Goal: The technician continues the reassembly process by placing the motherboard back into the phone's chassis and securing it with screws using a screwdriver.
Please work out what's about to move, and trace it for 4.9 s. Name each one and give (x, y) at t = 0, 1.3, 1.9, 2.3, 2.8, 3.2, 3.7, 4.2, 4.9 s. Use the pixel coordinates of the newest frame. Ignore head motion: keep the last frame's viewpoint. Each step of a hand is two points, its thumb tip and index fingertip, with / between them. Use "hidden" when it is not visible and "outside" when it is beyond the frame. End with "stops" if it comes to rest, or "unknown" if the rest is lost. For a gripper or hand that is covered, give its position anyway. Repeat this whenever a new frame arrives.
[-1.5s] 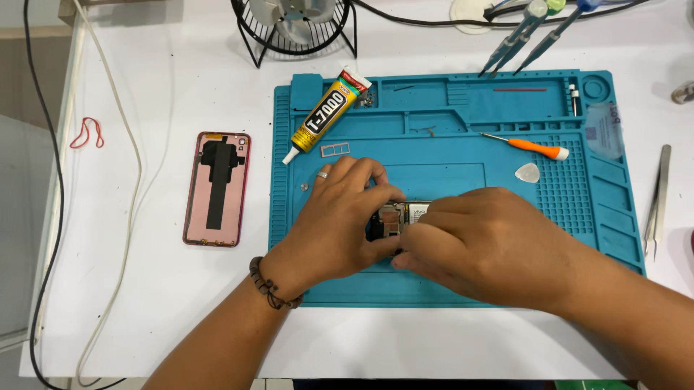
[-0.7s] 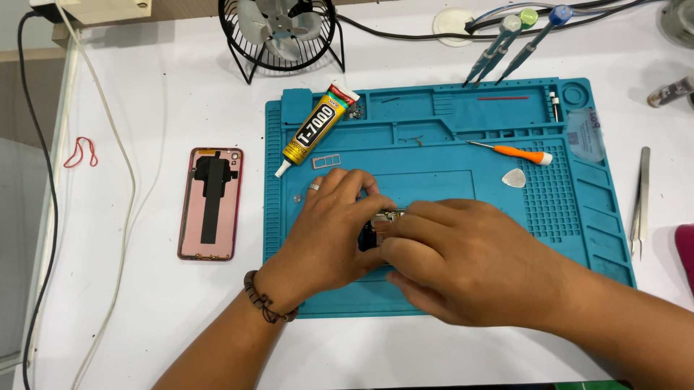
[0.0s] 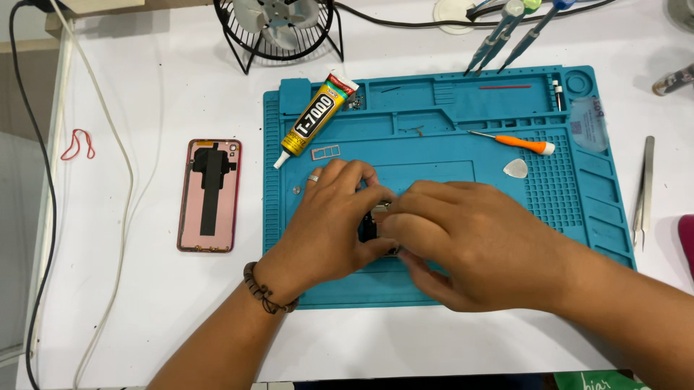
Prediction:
opened smartphone chassis with battery: (385, 221) (426, 227) (426, 227) (423, 227) (426, 234) (436, 207) (492, 144) (526, 128) (496, 157)
pink phone back cover: (210, 195) (210, 195) (210, 195) (210, 195) (208, 205) (228, 248) (383, 243) (421, 197) (413, 212)
silver precision screwdriver: hidden (485, 144) (454, 166) (467, 172) stops
yellow T-7000 glue tube: (317, 115) (309, 118) (300, 105) (301, 121) stops
left hand: (398, 241)/(390, 212) (296, 141)/(274, 105) (274, 130)/(275, 105) (242, 144)/(217, 116) (239, 225)/(177, 181) (233, 283)/(200, 195) (377, 251)/(370, 199) (419, 217)/(368, 130) (383, 203)/(371, 171)
right hand: (401, 246)/(386, 231) (497, 146)/(491, 145) (457, 190)/(458, 170) (444, 257)/(430, 188) (442, 267)/(438, 216) (453, 244)/(464, 197) (524, 175)/(502, 134) (606, 113)/(497, 110) (524, 190)/(476, 141)

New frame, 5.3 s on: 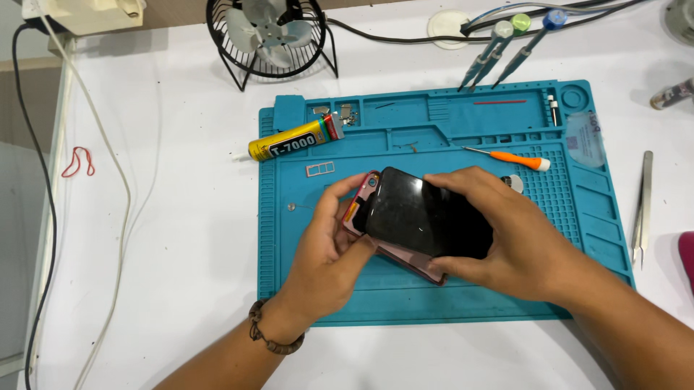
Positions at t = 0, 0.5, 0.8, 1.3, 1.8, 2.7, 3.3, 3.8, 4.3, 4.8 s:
opened smartphone chassis with battery: (425, 219) (418, 221) (417, 220) (413, 222) (402, 239) (450, 209) (428, 199) (451, 224) (456, 263) (459, 254)
pink phone back cover: (382, 241) (360, 213) (359, 212) (355, 218) (378, 218) (431, 207) (389, 197) (351, 179) (379, 196) (358, 194)
left hand: (384, 231)/(368, 177) (381, 247)/(374, 186) (384, 249)/(375, 189) (381, 242)/(378, 194) (377, 235)/(383, 219) (429, 322)/(418, 229) (391, 258)/(381, 194) (328, 195)/(333, 159) (379, 204)/(371, 167) outside
right hand: (431, 273)/(426, 181) (421, 274)/(418, 182) (421, 270)/(418, 181) (418, 252)/(418, 189) (410, 254)/(401, 215) (435, 271)/(417, 195) (451, 216)/(409, 184) (466, 211)/(440, 203) (469, 248)/(470, 230) outside

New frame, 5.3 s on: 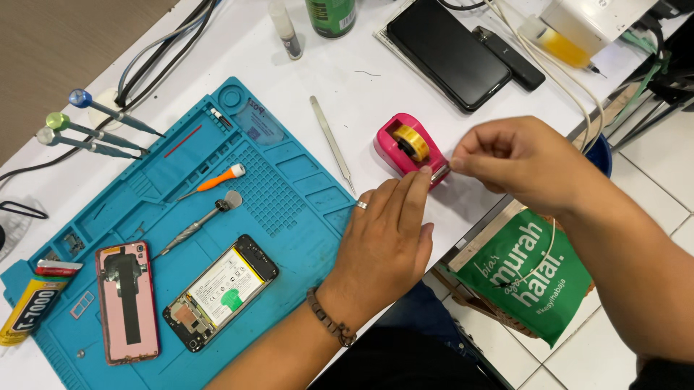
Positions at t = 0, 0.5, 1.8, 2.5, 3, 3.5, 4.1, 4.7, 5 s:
opened smartphone chassis with battery: (221, 292) (221, 292) (221, 292) (221, 292) (221, 292) (220, 288) (199, 296) (202, 296) (206, 295)
pink tape dispenser: (411, 148) (413, 160) (277, 212) hidden hidden hidden hidden hidden hidden
strip of clear tape: (448, 166) (451, 180) hidden (142, 320) (135, 311) (219, 275) (211, 287) (214, 288) (217, 283)
left hand: (427, 224)/(428, 169) (433, 219)/(442, 176) (155, 325)/(146, 300) (114, 335)/(120, 341) (121, 339)/(126, 312) (222, 319)/(184, 284) (194, 316)/(192, 315) (196, 316)/(210, 300) (201, 317)/(213, 300)
right hand: (449, 163)/(453, 176) (454, 191)/(455, 200) (407, 133)/(398, 124) (177, 326)/(173, 312) (142, 292)/(149, 298) (228, 268)/(235, 275) (235, 279)/(242, 290) (232, 280)/(245, 285) (237, 277)/(243, 281)

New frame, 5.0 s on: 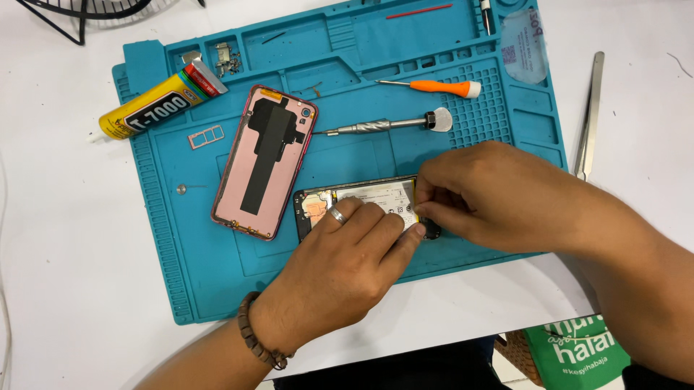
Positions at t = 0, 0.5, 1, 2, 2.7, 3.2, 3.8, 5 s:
opened smartphone chassis with battery: (373, 207) (369, 203) (368, 195) (359, 207) (366, 222) (358, 211) (414, 131) (378, 192)
pink phone back cover: (265, 163) (265, 163) (265, 163) (265, 163) (274, 171) (268, 172) (294, 174) (128, 214)
left hand: (394, 238)/(415, 227) (411, 234)/(413, 227) (406, 232)/(415, 219) (403, 255)/(390, 241) (285, 178)/(226, 105) (263, 163)/(219, 98) (276, 178)/(229, 120) (88, 183)/(88, 123)
right hand: (429, 211)/(434, 219) (424, 209)/(435, 211) (414, 197)/(432, 194) (412, 193)/(422, 192) (396, 260)/(382, 187) (389, 220)/(412, 192) (457, 166)/(415, 147) (403, 257)/(406, 165)

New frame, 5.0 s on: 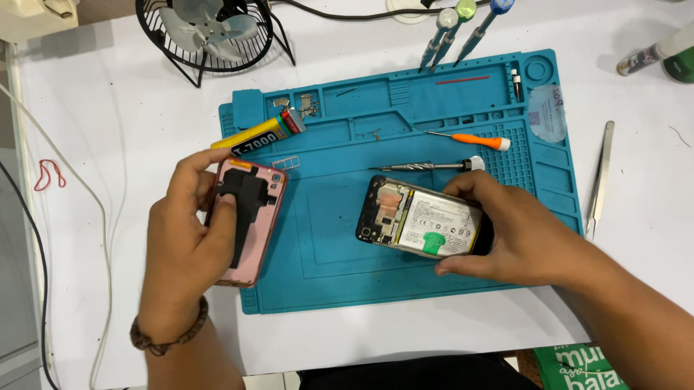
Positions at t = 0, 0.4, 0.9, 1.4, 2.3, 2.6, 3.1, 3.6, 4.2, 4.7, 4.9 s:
opened smartphone chassis with battery: (423, 220) (413, 233) (410, 228) (409, 229) (406, 227) (401, 223) (400, 224) (396, 227) (399, 229) stops
pink phone back cover: (243, 222) (216, 241) (205, 239) (200, 230) (185, 242) stops
silver precision screwdriver: (428, 167) (428, 167) (428, 167) (425, 169) (449, 155) (430, 176) (424, 188) (401, 204) (410, 209) (399, 204) (405, 198)
left hand: (222, 198)/(227, 156) (197, 223)/(214, 182) (181, 221)/(200, 185) (183, 211)/(189, 181) (370, 256)/(361, 196) (369, 252)/(361, 197) (369, 255)/(360, 198) stops
right hand: (440, 274)/(446, 200) (430, 266)/(429, 206) (426, 258)/(420, 195) (446, 212)/(447, 169) (457, 158)/(468, 138) (418, 171)/(424, 156) (400, 190)/(404, 185) (370, 218)/(407, 201) (382, 201)/(405, 199) (392, 204)/(398, 199) (376, 220)/(406, 185)

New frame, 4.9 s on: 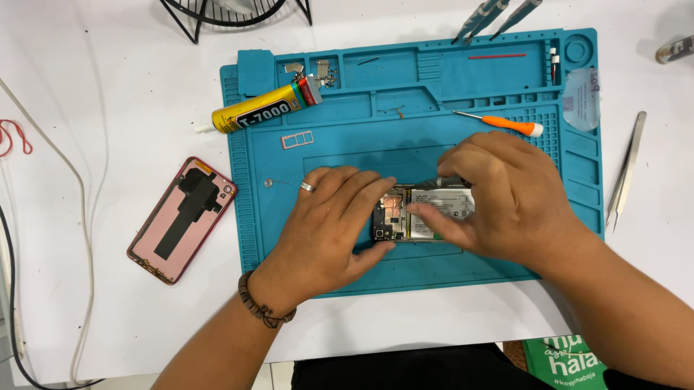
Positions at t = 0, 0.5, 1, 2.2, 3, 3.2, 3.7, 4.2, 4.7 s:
silver precision screwdriver: (442, 182) (451, 188) (442, 182) (447, 198) (420, 222) (435, 223) (431, 226) stops
left hand: (394, 244)/(391, 182) (395, 245)/(392, 181) (395, 245)/(394, 182) (364, 168)/(369, 160) (390, 245)/(395, 194) (388, 243)/(396, 194) (390, 245)/(390, 203) (339, 213)/(349, 206) (374, 220)/(377, 210)
right hand: (409, 205)/(451, 168) (413, 186)/(451, 174) (437, 183)/(453, 173) (441, 203)/(456, 181) (418, 239)/(423, 219) (406, 233)/(445, 211) (413, 223)/(442, 222) (430, 225)/(442, 227) (428, 238)/(441, 224)

